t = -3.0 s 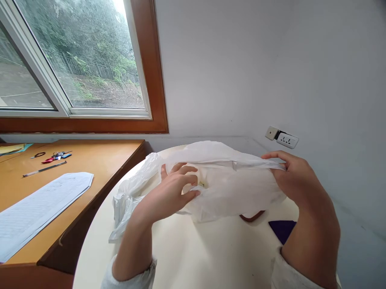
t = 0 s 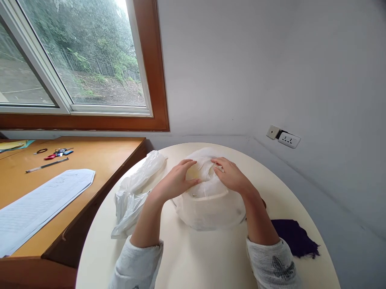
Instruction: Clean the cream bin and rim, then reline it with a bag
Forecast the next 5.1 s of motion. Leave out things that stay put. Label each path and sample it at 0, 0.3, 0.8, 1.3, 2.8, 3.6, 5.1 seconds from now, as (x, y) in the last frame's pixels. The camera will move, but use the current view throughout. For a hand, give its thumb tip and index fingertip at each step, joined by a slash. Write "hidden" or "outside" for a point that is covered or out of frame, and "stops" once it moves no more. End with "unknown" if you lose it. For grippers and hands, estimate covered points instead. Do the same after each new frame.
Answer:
white plastic liner bag: (210, 201) (208, 207) (205, 210) (206, 211) (203, 218) (202, 220) (194, 224)
left hand: (201, 178)/(199, 163) (201, 178)/(195, 164) (189, 167)/(189, 172) (185, 166)/(186, 170) (187, 165)/(186, 169) (183, 164)/(183, 167) (184, 169)/(190, 167)
right hand: (215, 166)/(210, 162) (213, 167)/(209, 161) (215, 166)/(219, 178) (219, 161)/(226, 171) (209, 172)/(204, 163) (214, 172)/(211, 168) (209, 215)/(202, 222)

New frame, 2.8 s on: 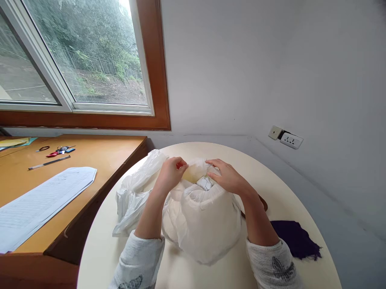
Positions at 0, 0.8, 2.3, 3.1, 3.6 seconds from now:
white plastic liner bag: (204, 218) (203, 220) (195, 224) (199, 225) (195, 226)
left hand: (188, 165)/(187, 169) (184, 164)/(184, 166) (186, 169)/(191, 166) (186, 168)/(187, 175) (188, 164)/(183, 176)
right hand: (210, 172)/(205, 162) (216, 172)/(212, 168) (211, 216)/(204, 222) (210, 199)/(225, 168) (205, 202)/(221, 178)

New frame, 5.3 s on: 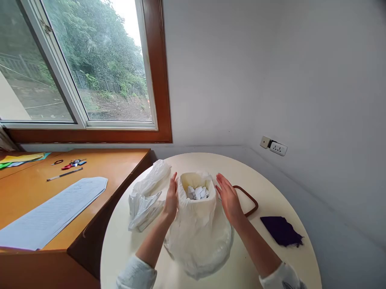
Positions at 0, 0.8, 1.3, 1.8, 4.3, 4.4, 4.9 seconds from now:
white plastic liner bag: (199, 231) (199, 235) (202, 240) stops
left hand: (172, 177)/(176, 172) (187, 189)/(193, 188) (197, 197)/(201, 190) (213, 208)/(205, 205) (203, 211)/(193, 180) (205, 210)/(190, 181) (206, 210)/(190, 185)
right hand: (223, 182)/(219, 175) (213, 187)/(198, 187) (206, 169)/(203, 167) (197, 173)/(204, 175) unknown

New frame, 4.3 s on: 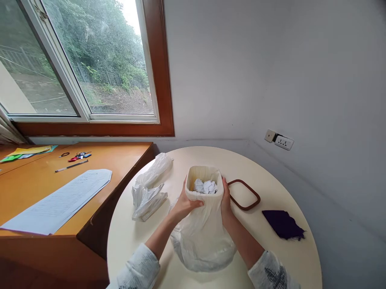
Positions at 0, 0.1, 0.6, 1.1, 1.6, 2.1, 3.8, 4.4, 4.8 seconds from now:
white plastic liner bag: (203, 228) (203, 228) (203, 230) (203, 229) (203, 227) (204, 228) (210, 228) (213, 221) (212, 220)
left hand: (203, 203)/(194, 174) (205, 203)/(192, 174) (207, 203)/(191, 178) (181, 182)/(177, 168) (213, 176)/(216, 167) (211, 176)/(214, 167) (207, 208)/(185, 175) (202, 214)/(190, 183) (201, 216)/(193, 186)

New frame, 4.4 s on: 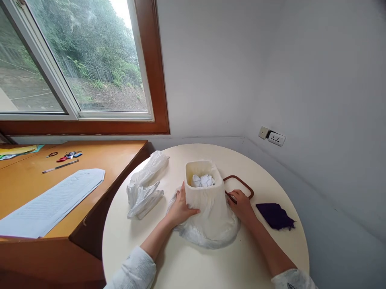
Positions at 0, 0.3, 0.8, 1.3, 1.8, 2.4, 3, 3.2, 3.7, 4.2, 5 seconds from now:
brown square bin rim: (238, 189) (238, 187) (242, 182) (243, 179) (221, 146) (199, 149) (203, 164) (203, 166) (203, 169) (203, 172) (203, 173)
left hand: (198, 210)/(186, 181) (198, 212)/(189, 183) (198, 208)/(181, 178) (195, 203)/(182, 177) (182, 152)/(178, 141) (185, 150)/(181, 138) (189, 155)/(187, 147) (189, 156)/(187, 150) (191, 162)/(191, 152) (190, 166)/(192, 158) (189, 168)/(192, 159)
right hand: (230, 198)/(228, 195) (232, 197)/(230, 197) (233, 189)/(232, 187) (237, 189)/(234, 182) (223, 156)/(218, 155) (204, 166)/(203, 164) (220, 161)/(216, 153) (220, 165)/(218, 152) (220, 169)/(217, 159) (220, 171)/(216, 163) (220, 172)/(216, 164)

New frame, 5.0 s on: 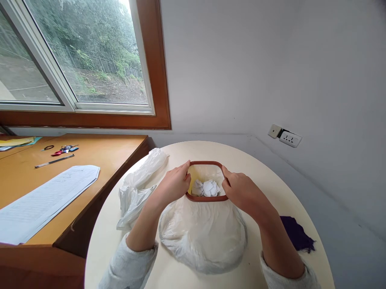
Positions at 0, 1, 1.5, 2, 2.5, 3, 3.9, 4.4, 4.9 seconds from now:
left hand: (190, 175)/(193, 162) (188, 175)/(194, 165) (188, 176)/(193, 166) (186, 180)/(189, 164) (186, 178)/(192, 168) (185, 183)/(191, 172) (187, 184)/(190, 170) (191, 177)/(191, 169) (211, 210)/(211, 206)
right hand: (228, 181)/(222, 169) (228, 180)/(222, 169) (227, 182)/(222, 174) (228, 183)/(221, 174) (226, 181)/(222, 179) (227, 182)/(221, 176) (226, 183)/(222, 174) (226, 181)/(221, 174) (243, 183)/(241, 174)

